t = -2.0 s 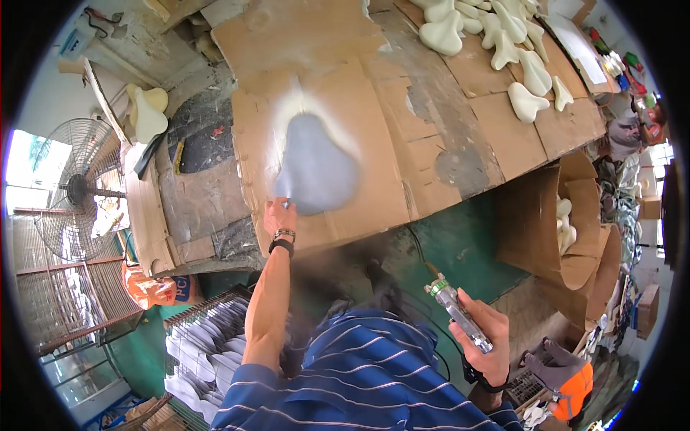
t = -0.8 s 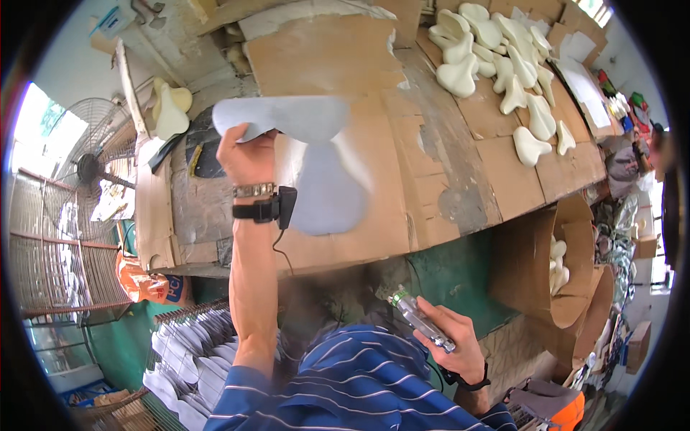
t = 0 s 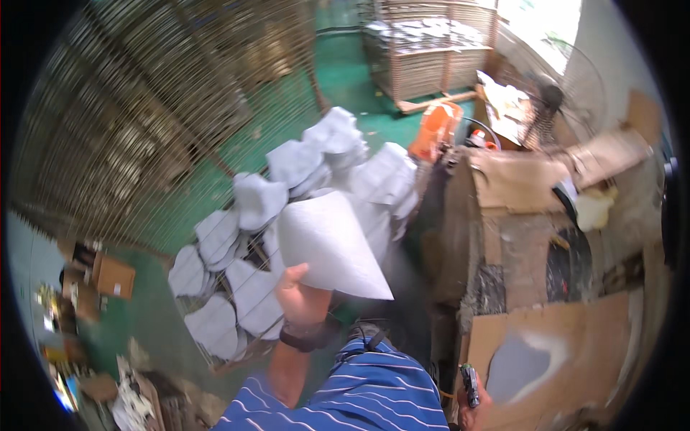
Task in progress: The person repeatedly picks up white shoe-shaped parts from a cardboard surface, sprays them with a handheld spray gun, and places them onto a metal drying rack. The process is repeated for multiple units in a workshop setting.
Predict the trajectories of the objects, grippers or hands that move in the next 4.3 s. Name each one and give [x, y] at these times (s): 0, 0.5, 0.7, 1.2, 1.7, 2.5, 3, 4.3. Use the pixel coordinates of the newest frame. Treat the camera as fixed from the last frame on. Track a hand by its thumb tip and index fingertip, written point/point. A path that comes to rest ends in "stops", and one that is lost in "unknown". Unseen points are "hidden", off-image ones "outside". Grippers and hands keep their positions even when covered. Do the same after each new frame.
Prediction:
metal spray gun: [470, 386] [440, 341] [435, 335] [427, 345] [440, 395] outside outside outside
gray saddle-shaped cover: [329, 246] [198, 221] [188, 213] [213, 236] hidden hidden hidden hidden
left hand: [302, 265]/[312, 236] [176, 226]/[175, 215] [171, 223]/[170, 214] [233, 244]/[225, 255] [423, 289]/[431, 282] [377, 294]/[379, 293] [392, 300]/[392, 297] [394, 299]/[395, 297]
right hand: [466, 391]/[472, 371] [440, 349]/[436, 328] [434, 344]/[433, 326] [421, 357]/[431, 335] [428, 401]/[457, 389] outside outside outside

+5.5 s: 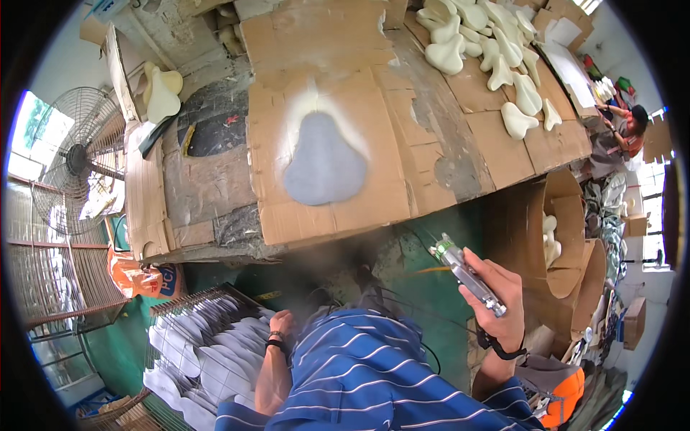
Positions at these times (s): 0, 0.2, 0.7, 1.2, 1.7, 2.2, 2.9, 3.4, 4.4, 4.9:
metal spray gun: [468, 277] [457, 291] [472, 292] [475, 277] [457, 267] [405, 264] [316, 301] [288, 319] [293, 321] [318, 319]
gray saddle-shaped cover: [323, 163] [323, 163] [323, 163] [324, 161] [327, 153] [191, 180] outside outside outside outside
left hand: [290, 314]/[290, 309] [288, 312]/[289, 309] [290, 264]/[289, 259] [296, 199]/[288, 190] [297, 155]/[295, 154] [186, 227]/[183, 210] outside outside outside outside
right hand: [472, 298]/[467, 251] [465, 305]/[456, 267] [470, 304]/[473, 268] [471, 291]/[476, 254] [454, 282]/[457, 245] [411, 280]/[398, 251] [320, 301]/[301, 304] [294, 319]/[281, 320] [300, 320]/[287, 319] [325, 324]/[308, 314]

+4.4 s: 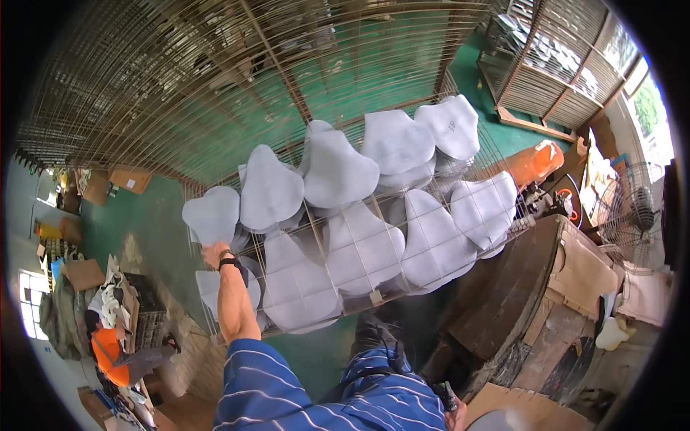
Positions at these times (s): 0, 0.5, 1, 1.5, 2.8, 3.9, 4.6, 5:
metal spray gun: [446, 395] [436, 419] outside outside outside outside outside outside
gray saddle-shaped cover: [212, 215] [226, 214] stops
left hand: [224, 238]/[218, 239] [410, 254]/[416, 237] [452, 348]/[459, 343] [424, 315]/[425, 311] [430, 331]/[432, 326] [433, 333]/[434, 328] [429, 332]/[429, 333] [443, 343]/[445, 341]
right hand: [444, 405]/[450, 390] [430, 423]/[443, 414] outside outside outside outside outside outside

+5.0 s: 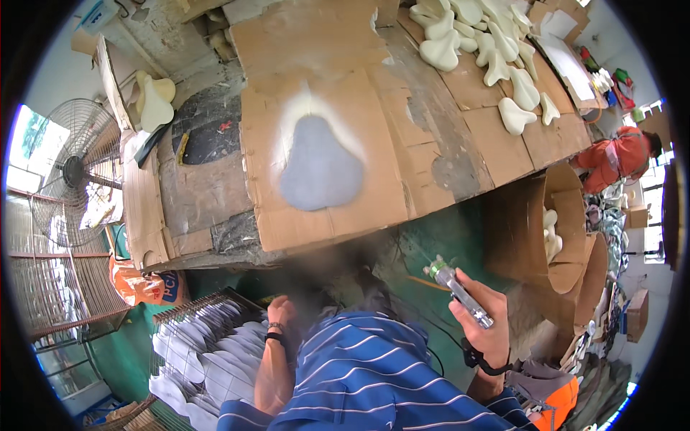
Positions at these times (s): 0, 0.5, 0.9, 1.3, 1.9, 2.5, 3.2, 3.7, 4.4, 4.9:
metal spray gun: [458, 292] [466, 285] [452, 274] [427, 269] [344, 284] [284, 337] [285, 319] [291, 313] [290, 327] [293, 330]
gray saddle-shaped cover: [319, 168] [319, 168] [325, 161] [305, 117] [177, 403] outside outside outside outside outside
left hand: [287, 300]/[287, 295] [292, 207]/[287, 204] [294, 190]/[288, 185] [265, 135]/[264, 125] [216, 402]/[195, 388] outside outside outside outside outside
right hand: [450, 312]/[453, 278] [461, 298]/[468, 265] [447, 288]/[452, 254] [425, 281]/[423, 249] [354, 292]/[331, 281] [297, 336]/[277, 341] [297, 322]/[279, 322] [299, 315]/[283, 315] [298, 331]/[284, 328] [300, 334]/[287, 331]

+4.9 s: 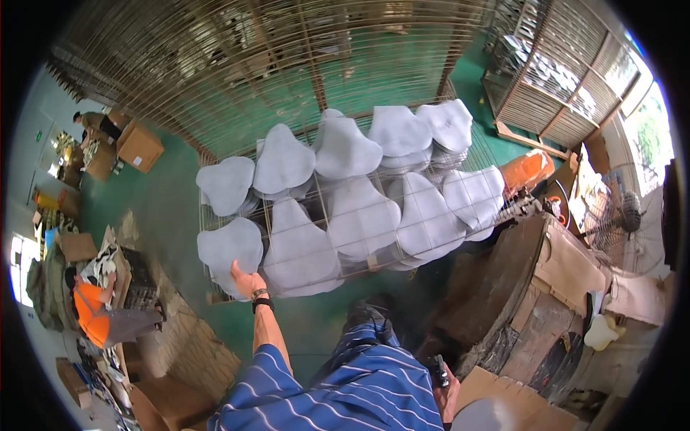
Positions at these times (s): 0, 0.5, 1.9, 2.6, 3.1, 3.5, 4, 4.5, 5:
metal spray gun: [440, 371] [438, 396] outside outside outside outside outside outside outside
left hand: [251, 275]/[237, 260] [430, 280]/[440, 274] [463, 350]/[470, 354] [455, 358]/[461, 361] [451, 359]/[458, 363] [453, 360]/[460, 363] [460, 358]/[465, 364] [453, 344]/[458, 351] [460, 355]/[464, 360]
right hand: [434, 374]/[441, 361] [432, 400]/[448, 391] outside outside outside outside outside outside outside

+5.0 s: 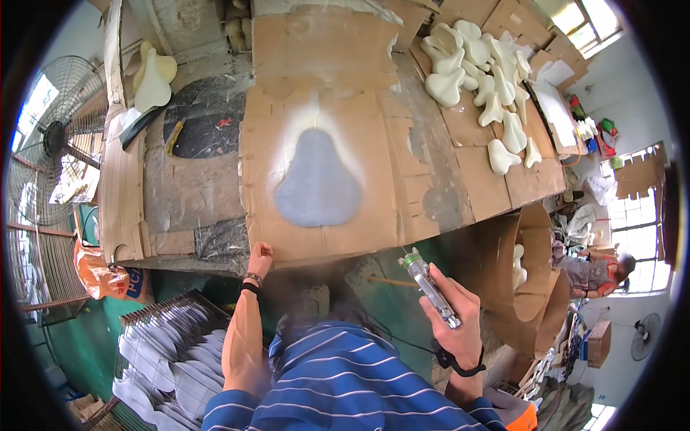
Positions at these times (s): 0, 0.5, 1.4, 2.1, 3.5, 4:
metal spray gun: [429, 288] [430, 311] [457, 320] [447, 315] [362, 309] [271, 337]
gray saddle-shaped cover: [317, 183] [317, 183] [317, 183] [317, 183] [151, 276] outside
left hand: [267, 257]/[268, 248] [266, 256]/[267, 248] [264, 260]/[266, 252] [284, 216]/[278, 206] [152, 315]/[121, 280] outside
right hand: [426, 303]/[432, 265] [426, 324]/[432, 289] [451, 332]/[457, 298] [444, 327]/[449, 295] [362, 320]/[347, 292] [281, 345]/[253, 330]

